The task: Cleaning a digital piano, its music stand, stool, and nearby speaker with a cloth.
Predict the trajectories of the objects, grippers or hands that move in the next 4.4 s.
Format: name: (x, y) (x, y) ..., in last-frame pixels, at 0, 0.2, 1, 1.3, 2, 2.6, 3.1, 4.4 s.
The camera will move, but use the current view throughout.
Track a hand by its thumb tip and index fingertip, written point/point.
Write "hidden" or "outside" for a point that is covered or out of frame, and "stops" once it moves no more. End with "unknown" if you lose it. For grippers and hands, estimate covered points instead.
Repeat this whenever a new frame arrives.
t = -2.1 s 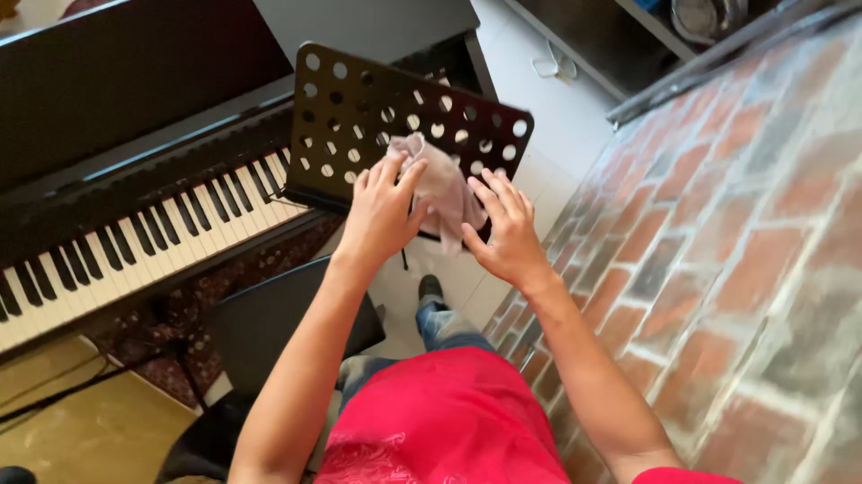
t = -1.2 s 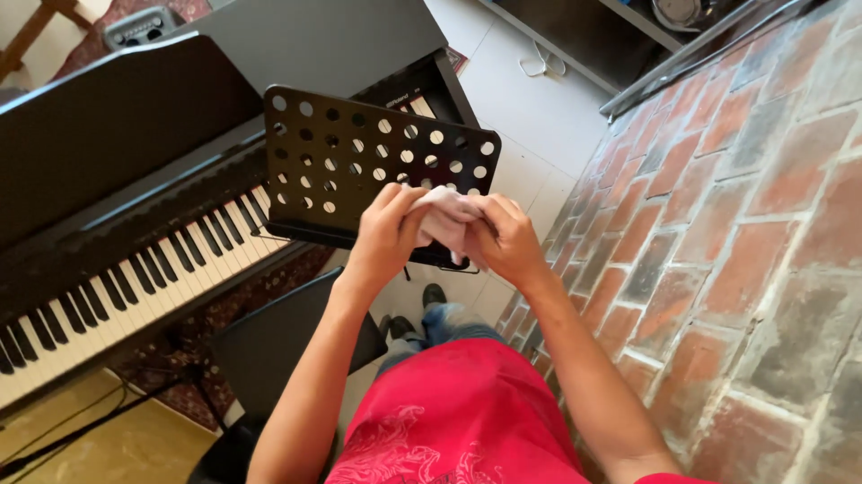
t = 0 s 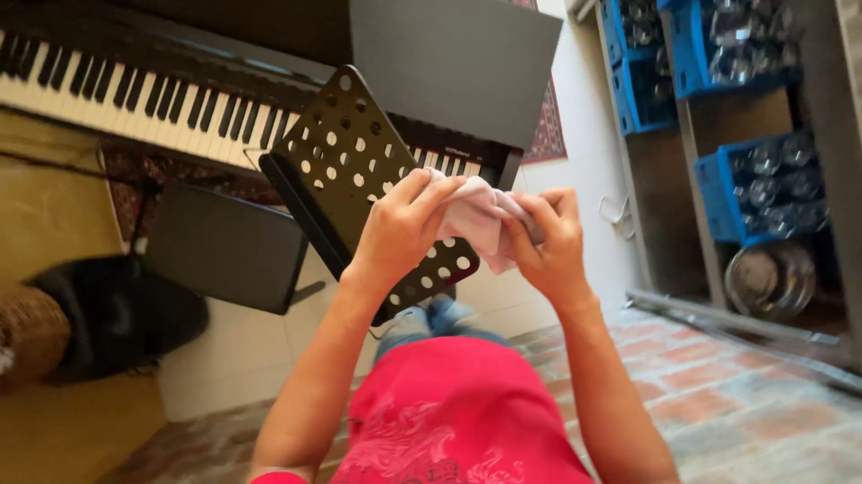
pale pink cleaning cloth: (477, 218) (499, 211) (704, 59) (775, 1) outside outside outside outside
left hand: (447, 203)/(460, 181) (469, 191)/(480, 172) (750, 67)/(770, 50) outside outside outside (597, 12)/(603, 14) outside
right hand: (513, 217)/(515, 197) (529, 218)/(535, 197) (769, 99)/(813, 33) (746, 18)/outside outside outside outside outside

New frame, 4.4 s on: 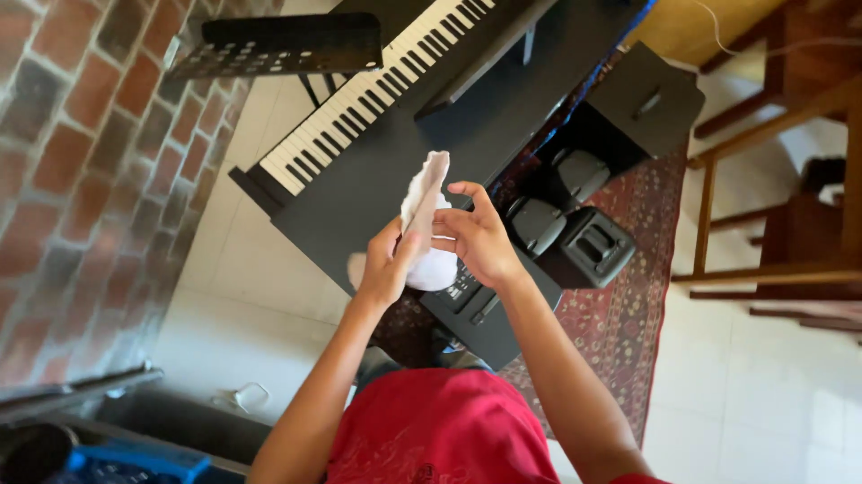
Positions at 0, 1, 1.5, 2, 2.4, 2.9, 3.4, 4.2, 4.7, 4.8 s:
pale pink cleaning cloth: (427, 222) (371, 290) (366, 285) (353, 273) (373, 260) (393, 265) (442, 242) (468, 262) (456, 252) (449, 254)
left hand: (417, 233)/(426, 214) (355, 300)/(333, 276) (325, 290)/(322, 279) (344, 289)/(307, 255) (315, 281)/(326, 261) (349, 222)/(354, 211) (448, 257)/(437, 213) (431, 241)/(422, 232) (409, 250)/(396, 242) (391, 255)/(382, 245)
right hand: (448, 215)/(450, 190) (388, 265)/(402, 263) (390, 264)/(406, 262) (382, 242)/(388, 223) (420, 218)/(419, 207) (449, 262)/(463, 260) (468, 241)/(476, 248) (468, 246)/(463, 239) (498, 222)/(485, 211) (504, 217)/(505, 204)

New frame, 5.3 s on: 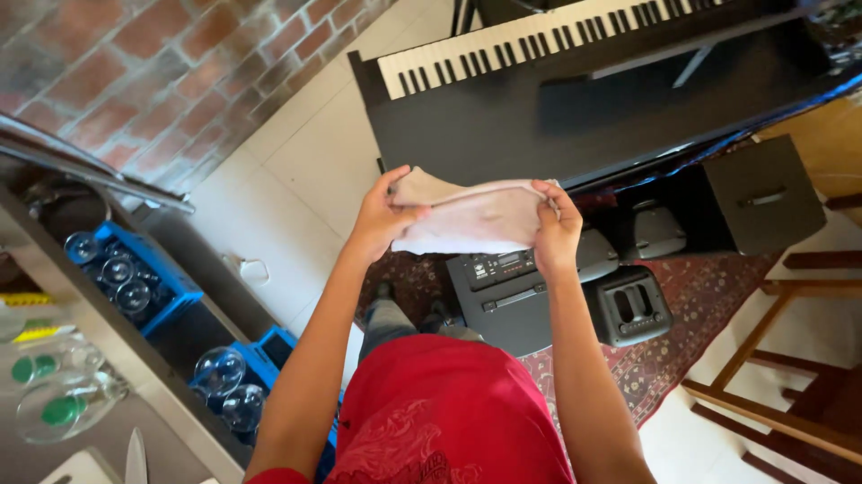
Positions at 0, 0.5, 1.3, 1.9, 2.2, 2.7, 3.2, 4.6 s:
pale pink cleaning cloth: (471, 216) (466, 189) (492, 207) (473, 215) (463, 216) (452, 208) (451, 217) (430, 129)
left hand: (424, 215)/(410, 169) (381, 191)/(377, 174) (426, 215)/(436, 189) (416, 191)/(411, 186) (403, 186)/(396, 180) (389, 199)/(381, 180) (380, 199)/(380, 183) (421, 126)/(408, 99)
right hand: (540, 206)/(536, 186) (502, 193)/(517, 157) (529, 198)/(538, 170) (525, 206)/(523, 192) (514, 194)/(520, 185) (512, 208)/(517, 198) (521, 196)/(527, 192) (428, 123)/(436, 93)

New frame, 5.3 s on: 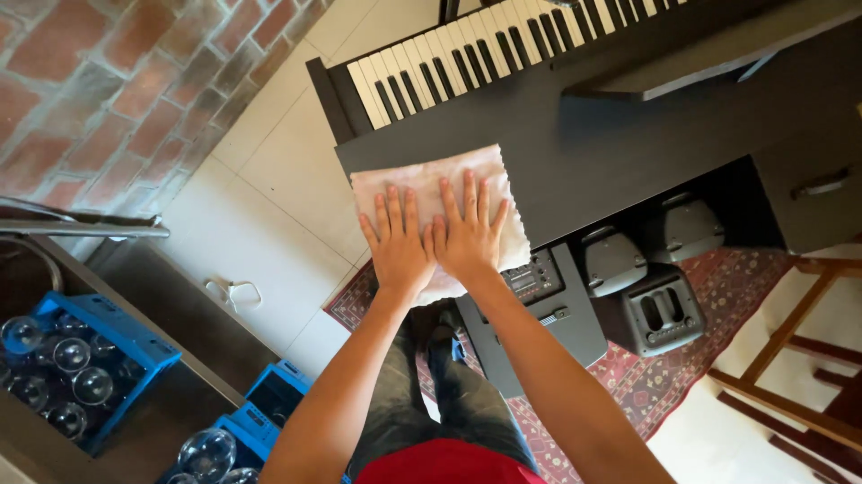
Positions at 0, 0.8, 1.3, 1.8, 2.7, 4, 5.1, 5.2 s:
pale pink cleaning cloth: (438, 222) (464, 137) (483, 177) (520, 207) (525, 130) (562, 196) (722, 115) (719, 113)
left hand: (431, 225)/(408, 191) (450, 127)/(436, 93) (472, 181)/(458, 144) (514, 220)/(494, 188) (519, 125)/(505, 90) (493, 234)/(495, 217) (614, 127)/(606, 122) (621, 125)/(607, 120)
right hand: (437, 221)/(446, 180) (458, 125)/(471, 84) (480, 172)/(491, 130) (522, 212)/(529, 170) (528, 121)/(528, 87) (512, 230)/(523, 181) (684, 122)/(704, 77) (684, 119)/(707, 73)

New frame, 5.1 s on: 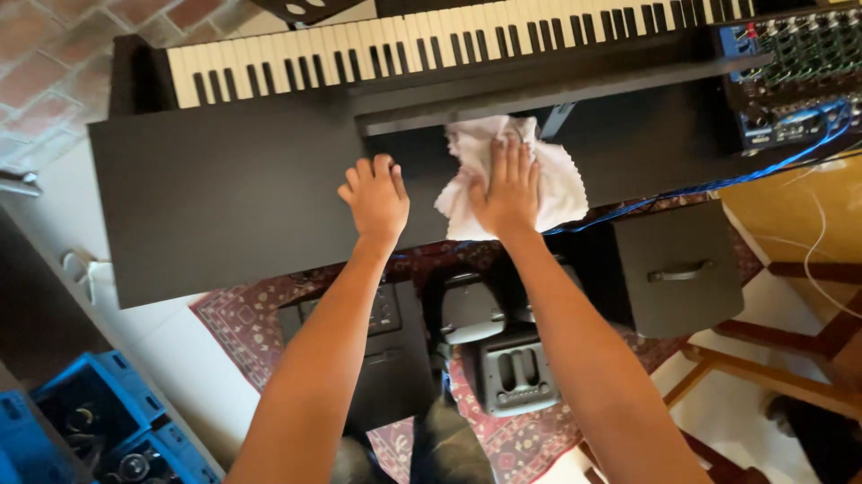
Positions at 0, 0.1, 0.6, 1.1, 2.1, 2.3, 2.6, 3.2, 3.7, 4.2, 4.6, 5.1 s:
pale pink cleaning cloth: (512, 179) (513, 177) (509, 185) (615, 158) (671, 139) (657, 145) (624, 167) (404, 217) (200, 242) (181, 227) (172, 182) (275, 148)
left hand: (397, 167)/(392, 162) (403, 167)/(391, 159) (410, 169)/(397, 162) (543, 189)/(558, 175) (592, 156)/(590, 150) (592, 157)/(590, 153) (555, 198)/(563, 180) (298, 276)/(307, 248) (124, 286)/(119, 272) (167, 256)/(140, 224) (153, 206)/(126, 171) (100, 186)/(94, 170)
right hand: (474, 178)/(500, 138) (478, 175)/(505, 136) (485, 193)/(494, 150) (567, 158)/(578, 120) (626, 123)/(655, 93) (616, 135)/(648, 102) (582, 173)/(617, 140) (362, 234)/(395, 201) (155, 275)/(153, 229) (162, 259)/(135, 216) (156, 208)/(130, 164) (228, 145)/(233, 106)

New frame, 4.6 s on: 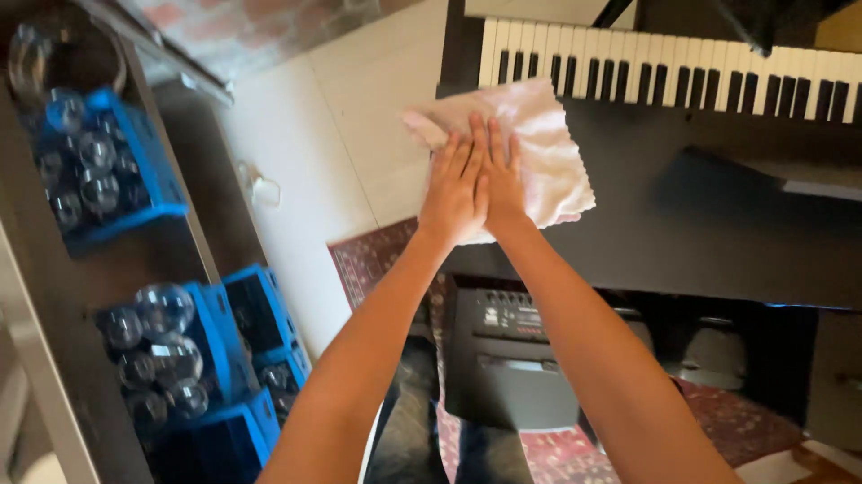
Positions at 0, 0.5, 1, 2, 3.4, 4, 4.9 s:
pale pink cleaning cloth: (505, 159) (608, 151) (546, 234) outside outside outside outside
left hand: (485, 178)/(477, 138) (441, 144)/(433, 125) (502, 213)/(506, 196) outside outside/(749, 433) outside outside
right hand: (469, 176)/(466, 128) (557, 134)/(577, 97) (577, 231)/(580, 196) outside outside outside outside

